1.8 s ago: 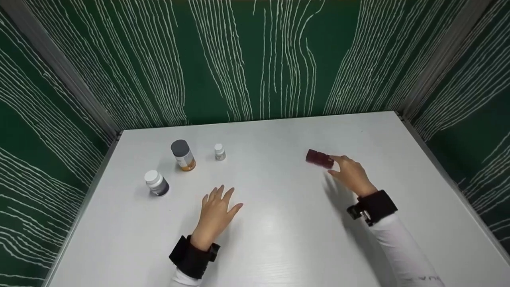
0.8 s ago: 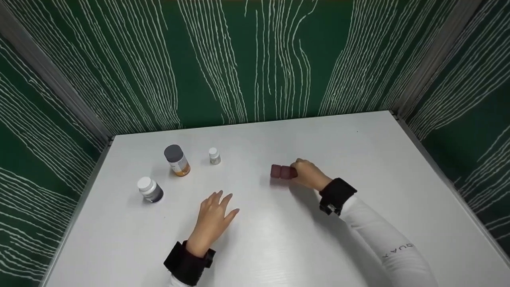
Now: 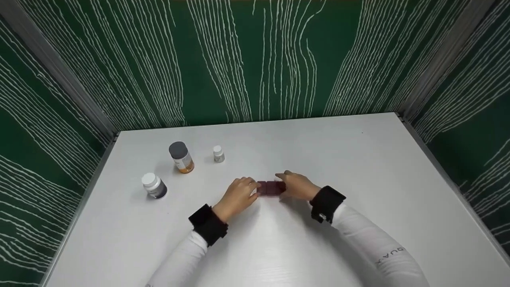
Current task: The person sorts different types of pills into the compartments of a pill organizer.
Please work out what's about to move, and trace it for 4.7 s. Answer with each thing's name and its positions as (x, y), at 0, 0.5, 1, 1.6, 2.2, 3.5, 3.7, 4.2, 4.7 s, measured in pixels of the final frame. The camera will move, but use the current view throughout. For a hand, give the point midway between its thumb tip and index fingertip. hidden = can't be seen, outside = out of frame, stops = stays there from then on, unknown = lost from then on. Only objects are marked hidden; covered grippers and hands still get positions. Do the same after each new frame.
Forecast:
small white pill bottle: (218, 156) (218, 156) (218, 156) (218, 156) (218, 156) (219, 156) (221, 155) (254, 167) (270, 200)
small white bottle cap: (217, 149) (217, 149) (217, 149) (217, 149) (217, 149) (217, 149) (219, 149) (252, 162) (270, 194)
left hand: (270, 189) (279, 187) (280, 189) (280, 190) (280, 188) (229, 154) (231, 155) (265, 168) (283, 199)
right hand: (289, 186) (304, 186) (293, 188) (290, 183) (290, 170) (329, 170) (330, 170) (327, 173) (313, 177)

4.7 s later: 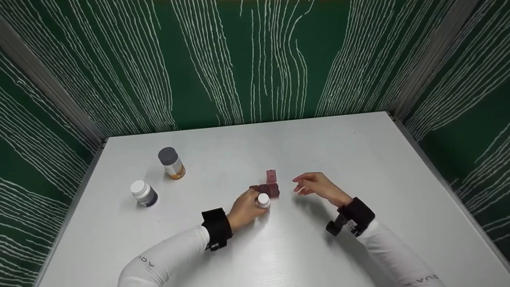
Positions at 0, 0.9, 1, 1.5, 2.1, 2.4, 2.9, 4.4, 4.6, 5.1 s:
right hand: (306, 180) (278, 200) (278, 201) stops

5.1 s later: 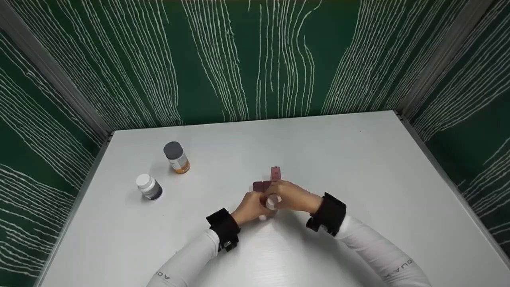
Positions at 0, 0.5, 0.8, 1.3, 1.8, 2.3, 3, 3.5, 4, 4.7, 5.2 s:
small white pill bottle: (271, 206) (271, 205) (271, 205) (272, 206) (272, 204) (272, 204) (271, 198) (282, 186) (294, 179) (287, 182) (282, 182)
small white bottle cap: (273, 199) (273, 199) (272, 199) (273, 200) (278, 194) (301, 181) (305, 182) (305, 182) hidden hidden hidden
left hand: (281, 208) (283, 207) (283, 207) (284, 206) (284, 207) (284, 208) (285, 200) (296, 189) (277, 185) (274, 191) (273, 191)
right hand: (281, 202) (282, 202) (281, 201) (282, 200) (287, 195) (311, 181) (305, 183) (293, 188) (304, 179) (301, 179) (296, 176)

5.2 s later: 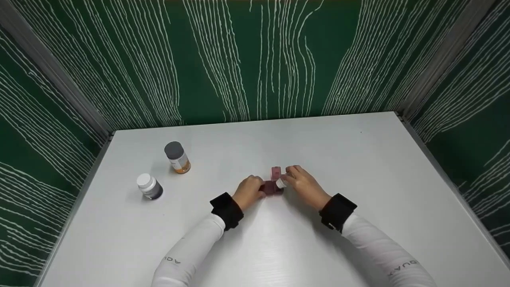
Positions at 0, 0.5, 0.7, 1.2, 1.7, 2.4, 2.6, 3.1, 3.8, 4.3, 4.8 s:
small white pill bottle: (283, 183) (282, 183) (282, 183) (280, 184) (280, 184) (282, 183) (281, 184) (281, 184) (290, 179) (276, 192) (274, 201)
left hand: (274, 192) (274, 191) (274, 191) (273, 192) (274, 191) (274, 192) (274, 192) (274, 192) (281, 185) (291, 192) (288, 202)
right hand: (297, 176) (296, 177) (295, 178) (293, 179) (294, 179) (296, 178) (296, 178) (294, 179) (299, 180) (287, 195) (311, 180)

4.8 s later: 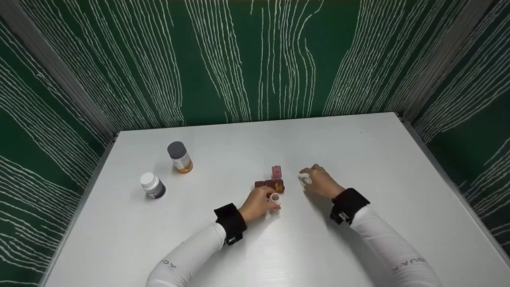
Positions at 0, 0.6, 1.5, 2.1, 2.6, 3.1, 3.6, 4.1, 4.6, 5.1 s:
small white bottle cap: (305, 181) (302, 178) (275, 195) stops
right hand: (311, 179) (306, 177) (286, 194) (283, 196) (284, 195) (284, 197) stops

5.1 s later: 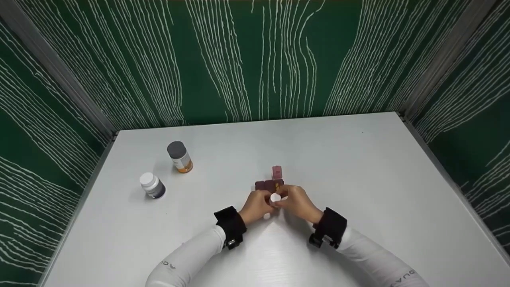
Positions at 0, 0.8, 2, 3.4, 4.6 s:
small white pill bottle: (275, 203) (312, 157) (316, 160) stops
small white bottle cap: (276, 198) (315, 149) (318, 153) stops
left hand: (285, 204) (275, 194) (272, 189) stops
right hand: (284, 199) (322, 149) (291, 168) (281, 186) (280, 168)

